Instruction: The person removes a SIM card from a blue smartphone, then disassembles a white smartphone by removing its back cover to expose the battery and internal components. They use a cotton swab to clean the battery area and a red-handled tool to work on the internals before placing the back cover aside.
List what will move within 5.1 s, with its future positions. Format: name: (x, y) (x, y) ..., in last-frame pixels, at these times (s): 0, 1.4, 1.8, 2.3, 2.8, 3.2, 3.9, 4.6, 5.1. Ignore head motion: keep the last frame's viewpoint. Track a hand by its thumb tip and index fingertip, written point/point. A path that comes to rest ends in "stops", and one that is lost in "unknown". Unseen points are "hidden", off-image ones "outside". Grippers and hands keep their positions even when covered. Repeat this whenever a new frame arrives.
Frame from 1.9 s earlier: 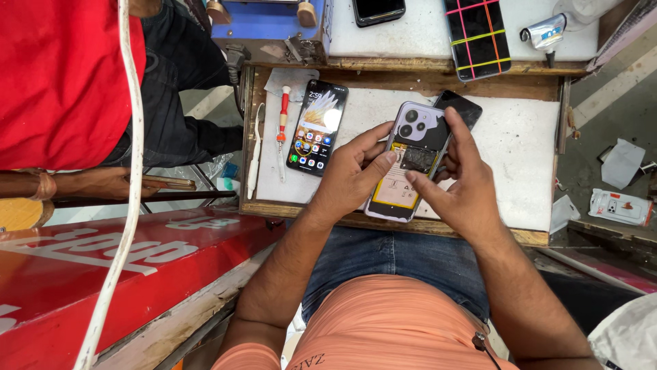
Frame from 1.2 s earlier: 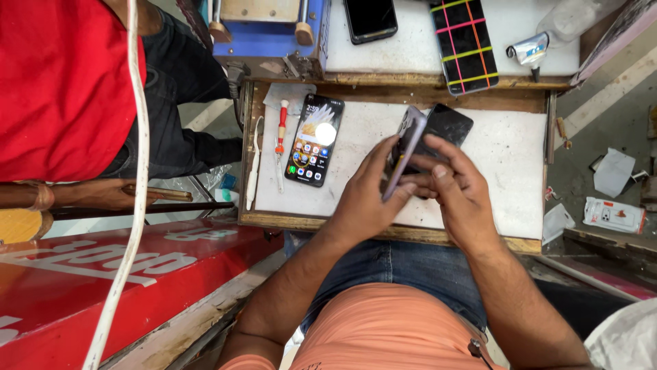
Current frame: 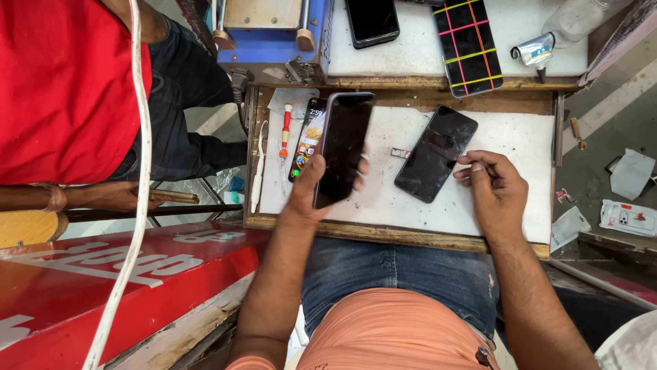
lilac smartphone with open back and cracked screen: (343, 149) (318, 142) stops
blue smartphone with yellow-edged battery: (436, 154) (450, 147) (428, 162) (405, 151) (395, 153) (395, 149) (396, 149) (430, 168) (423, 168)
left hand: (322, 159)/(353, 127) (438, 199)/(433, 150) (405, 173)/(417, 152) (425, 192)/(397, 137) (422, 185)/(378, 121) (421, 174)/(377, 119) (421, 174)/(374, 122) (434, 200)/(403, 134) (400, 186)/(408, 141)
right hand: (475, 166)/(470, 155) (502, 161)/(499, 150) (436, 208)/(433, 181) (426, 209)/(429, 174) (424, 213)/(426, 183) (430, 200)/(426, 177) (425, 193)/(424, 174) (471, 165)/(463, 147) (465, 177)/(454, 160)

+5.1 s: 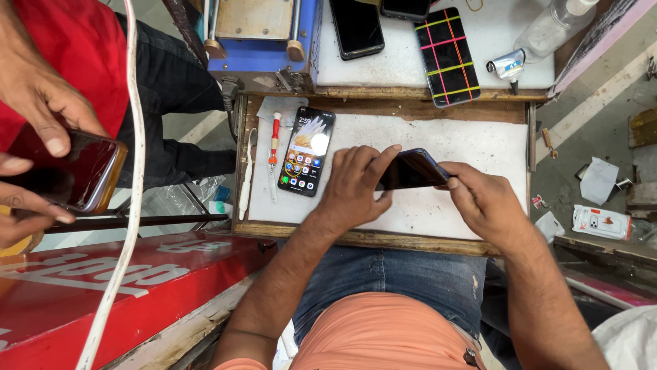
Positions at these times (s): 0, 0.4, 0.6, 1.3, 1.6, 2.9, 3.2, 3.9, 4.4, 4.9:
blue smartphone with yellow-edged battery: (411, 171) (410, 181) (411, 172) (388, 172) (403, 214) (389, 181) (399, 195) (401, 190) stops
left hand: (388, 191)/(395, 147) (380, 191)/(413, 158) (382, 184)/(380, 133) (366, 146)/(356, 146) (407, 176)/(389, 173) (392, 144)/(370, 141) (404, 156)/(387, 150) (402, 146)/(385, 148) (413, 152)/(393, 149) (412, 154)/(393, 149)
right hand: (449, 181)/(438, 165) (448, 191)/(436, 171) (455, 187)/(448, 168) (435, 196)/(430, 179) (422, 196)/(410, 186) (415, 207)/(406, 183) (415, 200)/(407, 178) (423, 217)/(415, 193) (422, 210)/(415, 189) (423, 205)/(415, 182)

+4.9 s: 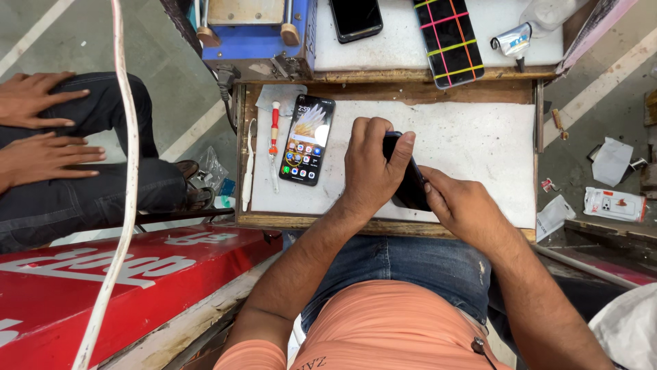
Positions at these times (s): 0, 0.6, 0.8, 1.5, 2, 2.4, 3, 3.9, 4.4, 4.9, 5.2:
blue smartphone with yellow-edged battery: (407, 176) (413, 176) (415, 178) (401, 166) (392, 159) (396, 157) (403, 159) (409, 161) (412, 161) (419, 159) (419, 161)
left hand: (412, 137)/(393, 134) (424, 147)/(404, 133) (436, 153)/(415, 138) (408, 133)/(391, 123) (420, 190)/(360, 134) (419, 195)/(368, 127) (420, 196)/(375, 130) (419, 200)/(379, 131) (420, 201)/(383, 133) (409, 197)/(388, 131) (406, 196)/(391, 135)
right hand: (425, 190)/(417, 166) (429, 184)/(424, 163) (439, 189)/(431, 171) (425, 197)/(415, 170) (424, 198)/(420, 172) (425, 196)/(416, 172) (426, 192)/(419, 174) (432, 190)/(421, 161) (435, 185)/(430, 146) (442, 174)/(441, 148) (448, 171)/(440, 154)

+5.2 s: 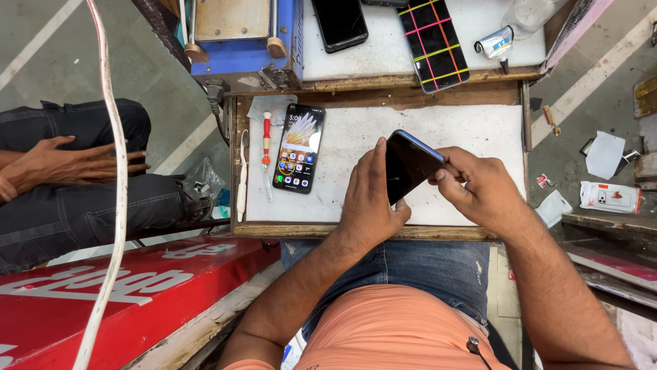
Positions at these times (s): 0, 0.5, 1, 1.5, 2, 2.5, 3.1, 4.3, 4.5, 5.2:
blue smartphone with yellow-edged battery: (410, 165) (411, 166) (406, 175) (408, 183) (375, 176) (383, 177) (416, 173) (441, 167) stops
blue phone back cover with gray inside: hidden hidden hidden hidden hidden hidden (415, 170) (439, 165) stops
left hand: (399, 201)/(380, 142) (386, 196)/(391, 142) (373, 189)/(407, 156) (378, 189)/(418, 166) (352, 157)/(344, 154) (373, 159)/(355, 155) (399, 198)/(392, 181) (418, 211)/(418, 180) (416, 210)/(416, 180) (406, 214)/(407, 182)
right hand: (438, 174)/(430, 158) (445, 177)/(434, 170) (447, 195)/(431, 174) (448, 183)/(428, 168) (424, 196)/(414, 178) (431, 197)/(408, 176) (474, 138)/(447, 119) (492, 134)/(472, 127) (493, 129)/(470, 123) (493, 120)/(465, 121)

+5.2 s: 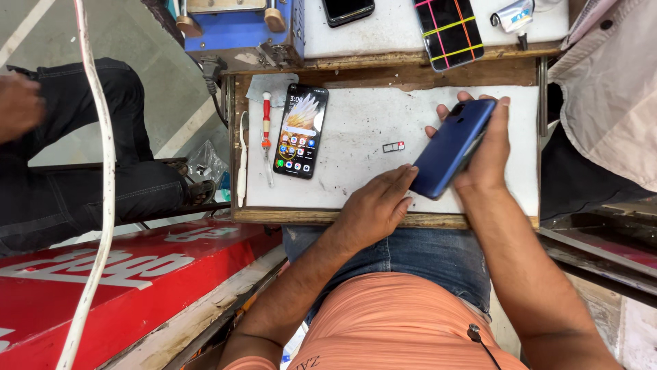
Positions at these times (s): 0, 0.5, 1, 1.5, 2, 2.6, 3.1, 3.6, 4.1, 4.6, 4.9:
blue smartphone with yellow-edged battery: (454, 150) (470, 148) (466, 148) (460, 144) (432, 135) (384, 147) (362, 156) (353, 159) (347, 152) stops
blue phone back cover with gray inside: (451, 148) (468, 145) (463, 144) (458, 137) (430, 141) (396, 145) (376, 144) (361, 152) (421, 134) (468, 137) (459, 135)
left hand: (411, 201)/(413, 167) (420, 182)/(427, 161) (418, 188)/(419, 168) (412, 186)/(413, 166) (434, 190)/(411, 131) (416, 156)/(356, 112) (372, 149)/(349, 126) (348, 156)/(337, 125) (307, 126)/(352, 100) (308, 124)/(356, 104) (311, 125)/(359, 107)
right hand: (508, 102)/(477, 102) (526, 108)/(482, 106) (521, 103)/(492, 109) (505, 99)/(491, 104) (441, 116)/(457, 102) (426, 154)/(421, 111) (397, 183)/(389, 153) (382, 190)/(377, 159) (451, 148)/(425, 125) (477, 159)/(475, 129) (472, 158)/(481, 133)

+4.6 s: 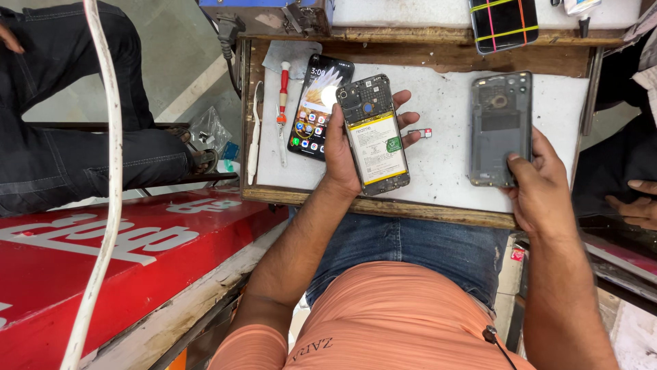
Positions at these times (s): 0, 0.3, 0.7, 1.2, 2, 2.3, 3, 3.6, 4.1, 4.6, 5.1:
blue smartphone with yellow-edged battery: (374, 135) (374, 136) (401, 143) (577, 122) (474, 135) (442, 142) (444, 89) (420, 103) (396, 121) (403, 119) (420, 96)
left hand: (332, 102)/(387, 84) (335, 103)/(390, 87) (366, 105)/(419, 100) (429, 134)/(428, 128) (437, 177)/(473, 153) (419, 172)/(439, 154) (419, 161)/(414, 118) (393, 146)/(395, 126) (367, 137)/(377, 134) (378, 138)/(388, 129) (380, 134)/(378, 105)
right hand: (509, 155)/(510, 122) (507, 154)/(521, 127) (424, 166)/(411, 152) (572, 156)/(564, 144) (500, 155)/(475, 137) (483, 146)/(445, 137) (457, 118)/(444, 93) (436, 129)/(425, 106) (421, 139)/(410, 152) (433, 134)/(411, 140) (430, 137)/(413, 125)

